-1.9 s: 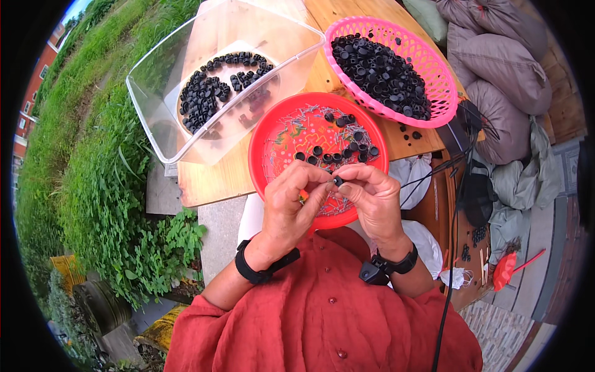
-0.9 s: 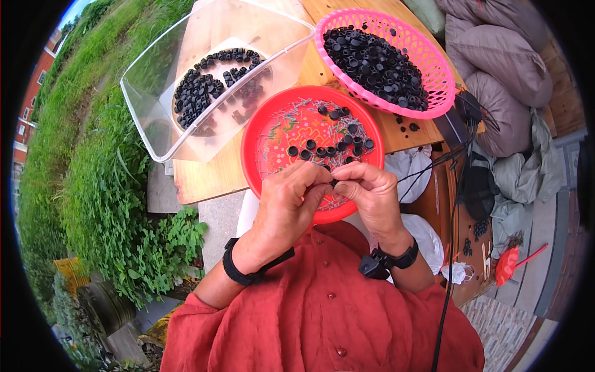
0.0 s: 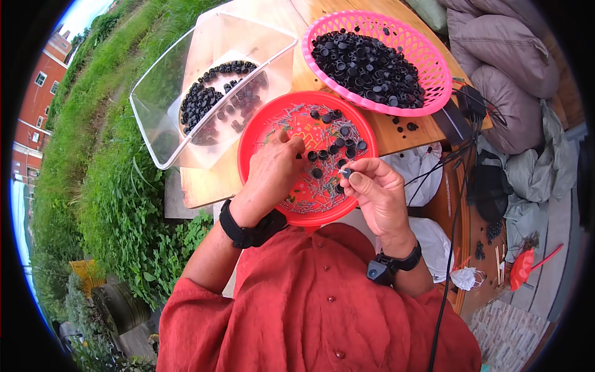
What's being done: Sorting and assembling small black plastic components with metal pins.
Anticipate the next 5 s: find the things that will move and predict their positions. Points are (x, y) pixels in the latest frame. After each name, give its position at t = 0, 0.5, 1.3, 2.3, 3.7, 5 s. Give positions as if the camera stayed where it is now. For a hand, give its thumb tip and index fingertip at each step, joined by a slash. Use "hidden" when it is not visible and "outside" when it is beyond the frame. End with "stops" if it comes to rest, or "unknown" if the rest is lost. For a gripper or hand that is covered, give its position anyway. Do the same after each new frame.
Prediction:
small black plastic disc: (347, 173) (342, 167) (306, 177) (301, 190) (311, 198) (215, 147)
small black plastic cap: (299, 155) (296, 163) (289, 179) (289, 192) (298, 199) (207, 151)
left hand: (302, 163)/(298, 153) (288, 170)/(285, 160) (296, 190)/(299, 166) (294, 199)/(293, 185) (301, 203)/(307, 189) (227, 157)/(209, 145)
right hand: (356, 176)/(354, 165) (350, 171)/(349, 159) (315, 183)/(313, 169) (307, 197)/(303, 185) (313, 197)/(311, 178) (357, 166)/(348, 153)

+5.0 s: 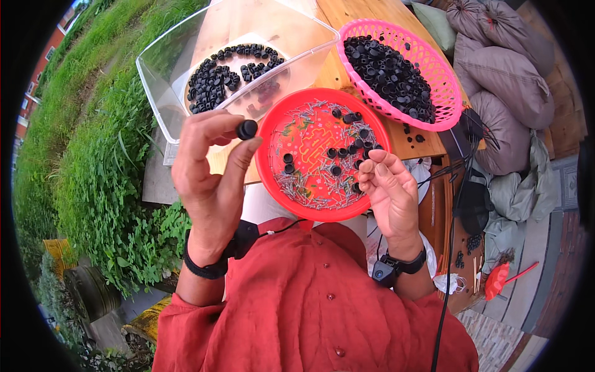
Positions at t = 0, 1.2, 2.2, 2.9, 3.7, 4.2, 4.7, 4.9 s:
round red tray: (324, 154) (322, 155) (323, 157) (318, 154) (314, 154) (327, 150) (339, 145) (341, 145)
handful of black plastic caps: hidden (387, 82) (347, 104) (326, 125) (307, 114) (298, 101) (310, 109) (316, 113)
left hand: (259, 141)/(244, 124) (285, 162)/(270, 129) (328, 198)/(319, 135) (311, 177)/(298, 129) (298, 170)/(295, 111) unknown
right hand: (380, 169)/(370, 155) (383, 94)/(383, 69) (334, 117)/(333, 102) (326, 160)/(347, 127) (287, 177)/(302, 142) (292, 132)/(297, 125) (299, 136)/(313, 124) (315, 139)/(325, 132)

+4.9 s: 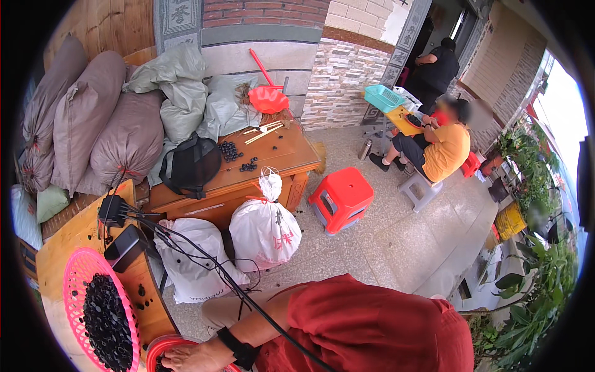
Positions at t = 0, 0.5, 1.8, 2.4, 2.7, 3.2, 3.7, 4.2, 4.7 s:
round red tray: (181, 358) outside outside stops
right hand: outside/(178, 367) (187, 368)/(166, 364) outside (214, 360)/(190, 359) (196, 363)/(191, 363) (194, 361)/(185, 365) (208, 368)/(200, 370) (217, 371)/outside outside

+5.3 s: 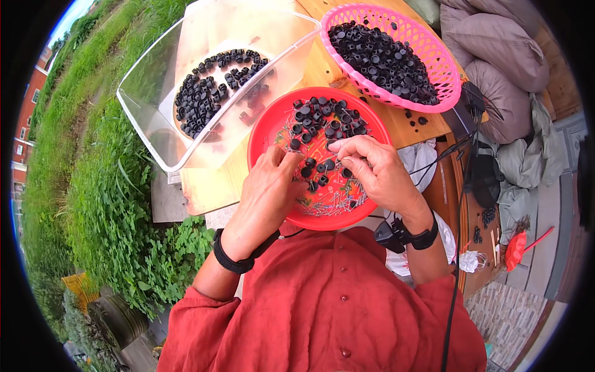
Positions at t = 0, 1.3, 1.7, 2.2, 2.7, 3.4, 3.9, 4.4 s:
small black plastic disc: hidden (323, 181) (320, 192) (323, 201) (340, 198) (354, 180) (332, 184) (322, 190)
small black plastic cap: (285, 158) (285, 158) (285, 158) (285, 158) (285, 158) (283, 157) (312, 182) (316, 191)
left hand: (300, 185)/(300, 157) (317, 190)/(329, 174) (315, 198)/(321, 183) (317, 211)/(321, 184) (331, 204)/(338, 169) (280, 167)/(281, 150) (311, 191)/(314, 172) (315, 200)/(316, 182)
right hand: (343, 160)/(341, 157) (337, 184)/(339, 178) (330, 192)/(332, 186) (329, 203)/(325, 191) (347, 190)/(336, 182) (359, 186)/(356, 171) (332, 193)/(335, 180) (325, 198)/(327, 187)

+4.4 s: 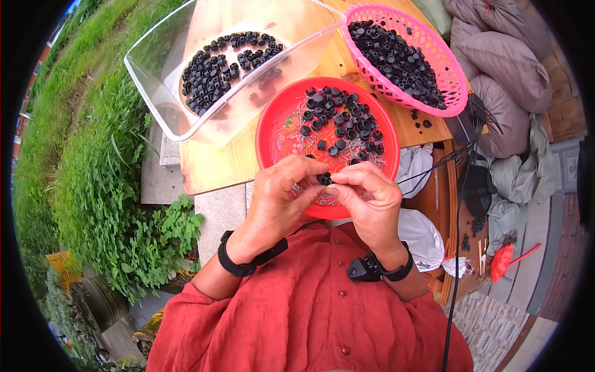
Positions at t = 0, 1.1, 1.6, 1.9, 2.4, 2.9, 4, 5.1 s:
clear plastic bin: (229, 62) (229, 62) (229, 62) (229, 62) (229, 62) (229, 62) (229, 62) (238, 42)
small black plastic disc: (328, 179) (337, 189) (338, 192) (340, 186) (341, 187) (333, 183) hidden (228, 127)
small black plastic cap: (323, 179) (333, 187) (333, 192) (336, 185) (338, 187) (331, 182) hidden (223, 127)
left hand: (320, 189)/(324, 169) (327, 194)/(322, 166) (334, 201)/(332, 176) (342, 204)/(333, 173) (345, 202)/(338, 181) (334, 185)/(327, 173) (260, 163)/(244, 144) (210, 108)/(168, 101)
right hand: (331, 187)/(334, 176) (340, 198)/(347, 186) (336, 200)/(345, 191) (341, 191)/(346, 177) (342, 192)/(346, 178) (338, 188)/(342, 170) (313, 149)/(306, 135) (352, 127)/(349, 119)

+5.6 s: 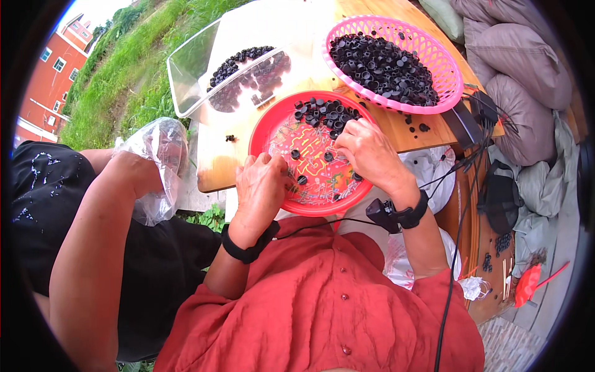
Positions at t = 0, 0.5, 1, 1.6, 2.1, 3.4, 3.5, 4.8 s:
small bunch of metal pins: hidden (305, 160) (315, 162) (335, 173) (344, 167) hidden hidden hidden
left hand: (286, 180)/(281, 170) (303, 163)/(297, 157) (316, 162)/(310, 155) (328, 163)/(329, 157) (338, 168)/(341, 166) (318, 159)/(321, 165) (319, 159)/(321, 163) (332, 152)/(340, 141)
right hand: (341, 153)/(340, 151) (321, 166)/(318, 159) (331, 173)/(331, 169) (340, 170)/(344, 170) (351, 163)/(356, 167) (352, 156)/(358, 159) (350, 157)/(356, 159) (364, 196)/(356, 187)

